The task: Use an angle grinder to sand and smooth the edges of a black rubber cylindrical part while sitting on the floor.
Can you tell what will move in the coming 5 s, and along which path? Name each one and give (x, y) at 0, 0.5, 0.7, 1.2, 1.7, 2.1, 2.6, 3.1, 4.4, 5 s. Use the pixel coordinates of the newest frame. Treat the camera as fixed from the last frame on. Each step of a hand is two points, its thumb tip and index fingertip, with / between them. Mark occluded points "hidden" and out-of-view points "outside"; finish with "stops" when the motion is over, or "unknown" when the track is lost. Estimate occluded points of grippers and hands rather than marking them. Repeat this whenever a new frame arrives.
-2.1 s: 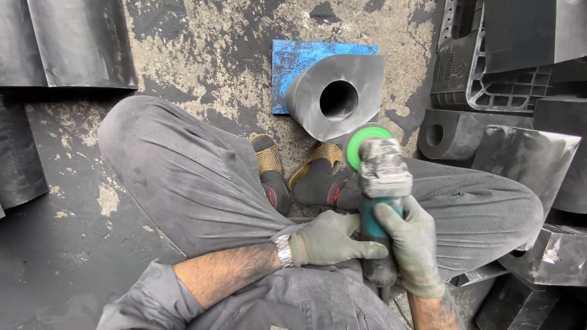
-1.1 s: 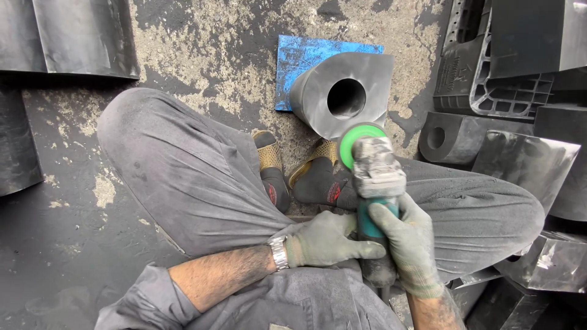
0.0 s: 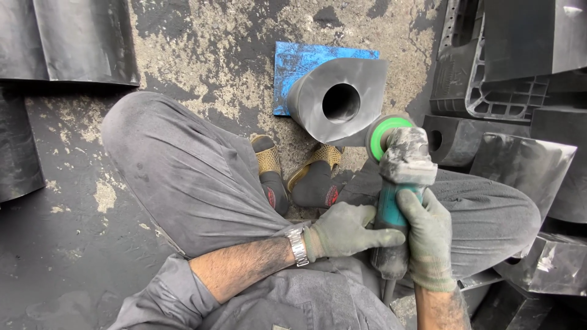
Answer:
teal angle grinder with green disc: (402, 188) (404, 186) (389, 198) (392, 212) (387, 195) (390, 194) (392, 193) (392, 197) (384, 208) (386, 205)
left hand: (397, 240)/(371, 232) (396, 237)/(374, 227) (388, 250)/(363, 237) (386, 267)/(368, 251) (380, 248)/(362, 237) (382, 248)/(357, 237) (385, 245)/(367, 233) (384, 247)/(364, 235) (377, 256)/(356, 243) (381, 254)/(368, 244)
right hand: (404, 192)/(396, 185) (406, 191)/(397, 186) (392, 203)/(385, 193) (392, 223)/(389, 212) (385, 203)/(382, 193) (391, 200)/(388, 190) (394, 200)/(388, 191) (391, 204)/(387, 193) (384, 215)/(380, 207) (384, 214)/(382, 203)

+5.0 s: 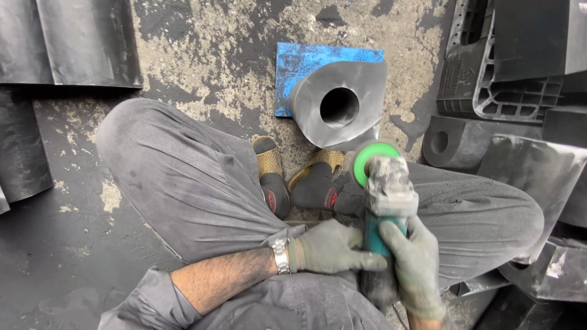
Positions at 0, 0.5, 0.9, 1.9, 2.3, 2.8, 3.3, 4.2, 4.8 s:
teal angle grinder with green disc: (387, 215) (400, 219) (392, 216) (398, 211) (393, 211) (392, 209) (393, 206) (389, 197) (390, 215)
left hand: (381, 266)/(369, 253) (387, 272)/(358, 257) (382, 266)/(358, 252) (388, 257)/(363, 246) (384, 258)/(357, 250) (384, 256)/(355, 247) (384, 252)/(357, 243) (379, 240)/(359, 234) (380, 259)/(353, 253)
right hand: (385, 224)/(383, 212) (403, 230)/(387, 211) (390, 220)/(379, 209) (402, 214)/(389, 205) (395, 213)/(383, 202) (392, 212)/(383, 200) (392, 210)/(384, 198) (387, 201)/(381, 191) (389, 220)/(381, 210)

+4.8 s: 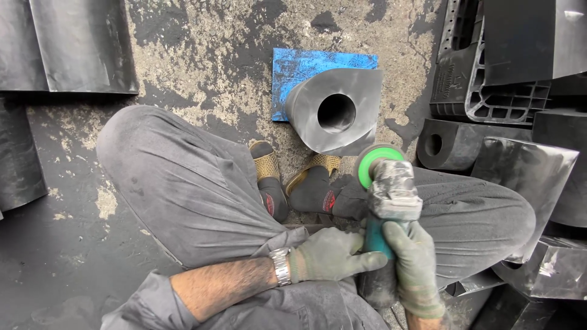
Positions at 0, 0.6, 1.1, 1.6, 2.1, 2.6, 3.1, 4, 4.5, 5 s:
teal angle grinder with green disc: (389, 218) (390, 216) (389, 207) (383, 207) (379, 203) (376, 201) (373, 202) (353, 193) (356, 186) (363, 187)
left hand: (379, 263)/(353, 257) (382, 257)/(363, 250) (381, 248)/(359, 247) (375, 246)/(362, 242) (369, 242)/(356, 241) (368, 240)/(355, 239) (364, 242)/(348, 243) (348, 235)/(339, 238) (351, 228)/(339, 233) (353, 227)/(341, 232)
right hand: (388, 223)/(380, 213) (390, 220)/(380, 207) (389, 212)/(381, 200) (381, 212)/(376, 199) (379, 209)/(375, 200) (375, 205)/(370, 193) (372, 208)/(369, 193) (348, 201)/(348, 183) (352, 194)/(349, 180) (361, 193)/(358, 183)

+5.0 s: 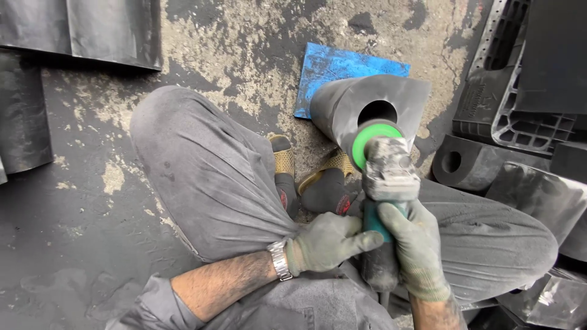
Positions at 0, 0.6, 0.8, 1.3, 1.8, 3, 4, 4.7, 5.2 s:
teal angle grinder with green disc: (387, 200) (418, 235) (412, 225) (388, 213) (372, 195) (389, 200) (388, 223) (425, 224) (404, 230)
left hand: (377, 239)/(357, 242) (409, 280)/(381, 265) (404, 269)/(370, 260) (383, 261)/(355, 253) (369, 242)/(343, 241) (380, 244)/(353, 244) (388, 266)/(360, 261) (369, 206)/(373, 158) (342, 90)/(329, 61)
right hand: (385, 206)/(380, 195) (416, 240)/(409, 221) (411, 225)/(398, 214) (384, 217)/(378, 208) (367, 199)/(361, 188) (388, 201)/(378, 190) (386, 226)/(375, 213) (437, 227)/(410, 215) (395, 233)/(386, 217)

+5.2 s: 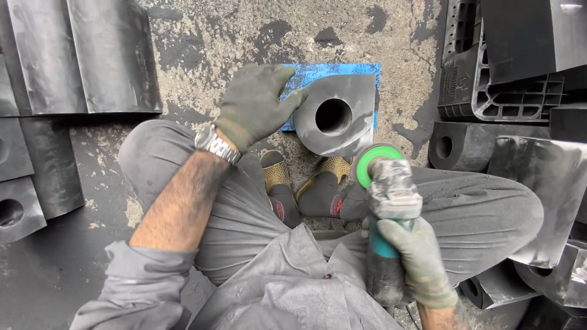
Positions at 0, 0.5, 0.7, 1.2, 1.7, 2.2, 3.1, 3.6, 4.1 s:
teal angle grinder with green disc: (392, 218) (379, 206) (378, 207) (359, 223) (352, 222) (368, 209) (378, 209) (384, 207) (381, 203)
left hand: (305, 95)/(292, 71) (328, 99)/(320, 72) stops
right hand: (381, 223)/(375, 208) (368, 212)/(363, 203) (368, 215)/(363, 205) (349, 231)/(346, 218) (341, 231)/(341, 214) (356, 217)/(351, 206) (368, 215)/(362, 206) (374, 214)/(365, 208) (369, 210)/(363, 201)

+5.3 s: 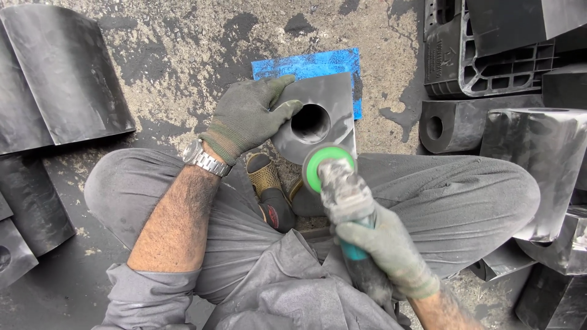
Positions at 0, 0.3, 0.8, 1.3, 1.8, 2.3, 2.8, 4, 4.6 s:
teal angle grinder with green disc: (349, 219) (375, 220) (380, 216) (372, 225) (370, 224) (362, 221) (356, 219) (362, 223) (380, 217)
left hand: (299, 106)/(288, 76) (300, 108)/(289, 78) (299, 108)/(287, 79) (299, 106)/(288, 77) (301, 104)/(290, 77) (301, 105)/(290, 78) (302, 103)/(291, 77) (302, 104)/(290, 77) (304, 105)/(289, 89)
right hand: (341, 230)/(339, 216) (365, 230)/(359, 220) (370, 225)/(362, 216) (363, 233)/(357, 225) (360, 233)/(355, 222) (351, 229)/(345, 218) (346, 228)/(342, 215) (351, 232)/(348, 220) (371, 224)/(365, 217)

